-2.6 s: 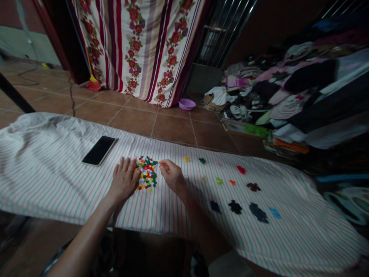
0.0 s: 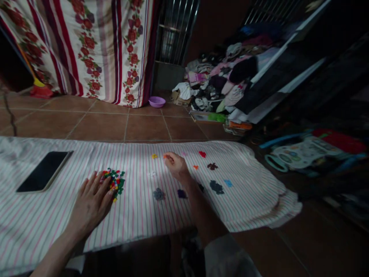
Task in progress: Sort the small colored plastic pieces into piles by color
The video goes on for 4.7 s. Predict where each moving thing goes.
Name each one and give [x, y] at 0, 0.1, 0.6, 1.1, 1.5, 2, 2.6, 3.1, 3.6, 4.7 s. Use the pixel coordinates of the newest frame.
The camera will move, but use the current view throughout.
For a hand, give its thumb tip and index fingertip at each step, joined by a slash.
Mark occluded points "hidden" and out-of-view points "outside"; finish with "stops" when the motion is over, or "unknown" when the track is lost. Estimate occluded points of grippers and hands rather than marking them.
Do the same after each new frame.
small orange plastic piece: [165, 157] [174, 155] [196, 155] [199, 167] [198, 167] [196, 166] [193, 167] [193, 167] [193, 167] hidden
small dark green plastic piece: hidden hidden hidden hidden hidden hidden hidden hidden [121, 177] [176, 154]
left hand: [108, 195]/[114, 184] [109, 195]/[114, 186] [109, 195]/[115, 185] [110, 193]/[112, 182] [109, 194]/[113, 185] [109, 189]/[110, 178] [90, 186]/[95, 179] [98, 188]/[104, 180] [100, 188]/[107, 183] [96, 183]/[99, 176]
right hand: [166, 159]/[162, 157] [175, 157]/[171, 155] [194, 157]/[192, 155] [203, 169]/[198, 168] [202, 169]/[197, 168] [201, 168]/[197, 167] [197, 159]/[196, 157] [144, 168]/[140, 167] [127, 178]/[120, 179] [178, 156]/[176, 154]

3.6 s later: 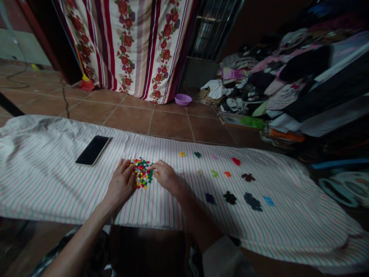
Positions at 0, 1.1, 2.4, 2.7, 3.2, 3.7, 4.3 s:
small dark green plastic piece: [150, 168] [205, 156] hidden hidden hidden hidden hidden
small dark green plastic piece: hidden hidden hidden hidden [150, 175] [153, 171] [184, 154]
left hand: [133, 175]/[138, 172] [130, 169]/[132, 164] stops
right hand: [155, 171]/[149, 171] [208, 159]/[204, 156] [178, 159]/[174, 157] [159, 168]/[155, 168] [151, 177]/[148, 176] [158, 175]/[152, 173] [187, 158]/[182, 155]

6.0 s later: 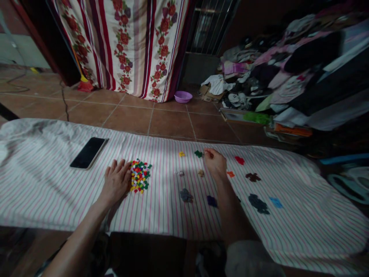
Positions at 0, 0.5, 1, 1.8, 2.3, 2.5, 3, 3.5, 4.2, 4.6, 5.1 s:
left hand: [128, 171]/[130, 163] [131, 182]/[133, 170] [118, 213]/[114, 194] [135, 218]/[121, 195] [136, 219]/[124, 196] [136, 219]/[124, 196] [136, 220]/[125, 198] [168, 208]/[168, 195] [152, 213]/[158, 203] [142, 193]/[144, 183] [129, 200]/[124, 188]
right hand: [206, 153]/[203, 150] [167, 188]/[159, 186] [160, 196]/[151, 195] [181, 208]/[178, 190] [180, 199]/[175, 188] [177, 197]/[173, 191] [182, 202]/[178, 188] [185, 203]/[182, 186] [187, 200]/[180, 189] [187, 201]/[182, 190] [193, 201]/[184, 191]

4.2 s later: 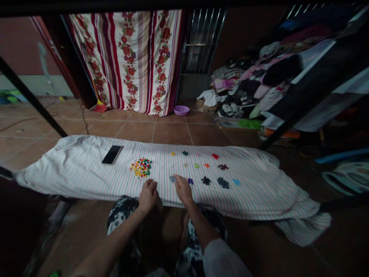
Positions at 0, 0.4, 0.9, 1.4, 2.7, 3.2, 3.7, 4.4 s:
small dark green plastic piece: hidden hidden hidden hidden [152, 172] [172, 169] [190, 159] [189, 153]
left hand: [153, 188]/[157, 184] [147, 177]/[148, 173] [139, 180]/[136, 175] [144, 185]/[135, 176] [146, 188]/[135, 177] stops
right hand: [176, 183]/[172, 176] [176, 183]/[173, 176] [179, 182]/[174, 177] [175, 176]/[171, 172] [156, 175]/[153, 173] [174, 173]/[169, 170] [191, 162]/[187, 159] [191, 155]/[187, 152]

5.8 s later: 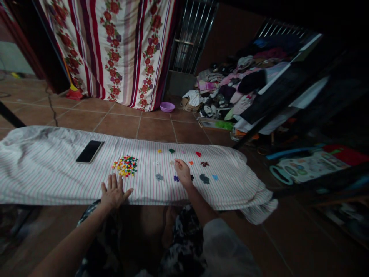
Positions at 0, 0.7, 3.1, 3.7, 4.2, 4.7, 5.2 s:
small dark green plastic piece: hidden hidden [143, 185] [171, 155] [175, 152] stops
left hand: [130, 189]/[119, 177] [126, 197]/[122, 185] unknown
right hand: [177, 164]/[173, 161] [147, 185]/[141, 182] [145, 190]/[141, 187] [172, 158]/[169, 155] [177, 154]/[174, 152] stops

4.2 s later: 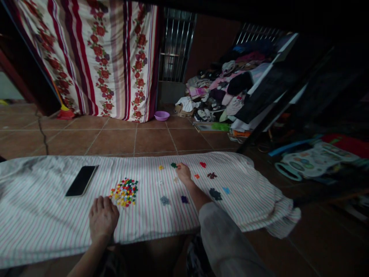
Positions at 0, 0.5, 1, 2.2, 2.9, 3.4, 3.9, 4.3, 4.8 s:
small dark green plastic piece: hidden hidden hidden [134, 187] [135, 186] [138, 185] [162, 173] [178, 164] [177, 164]
right hand: [180, 169]/[176, 167] [178, 168]/[175, 167] [179, 169]/[175, 166] [138, 189]/[132, 187] [138, 191]/[134, 186] [139, 187]/[136, 188] unknown

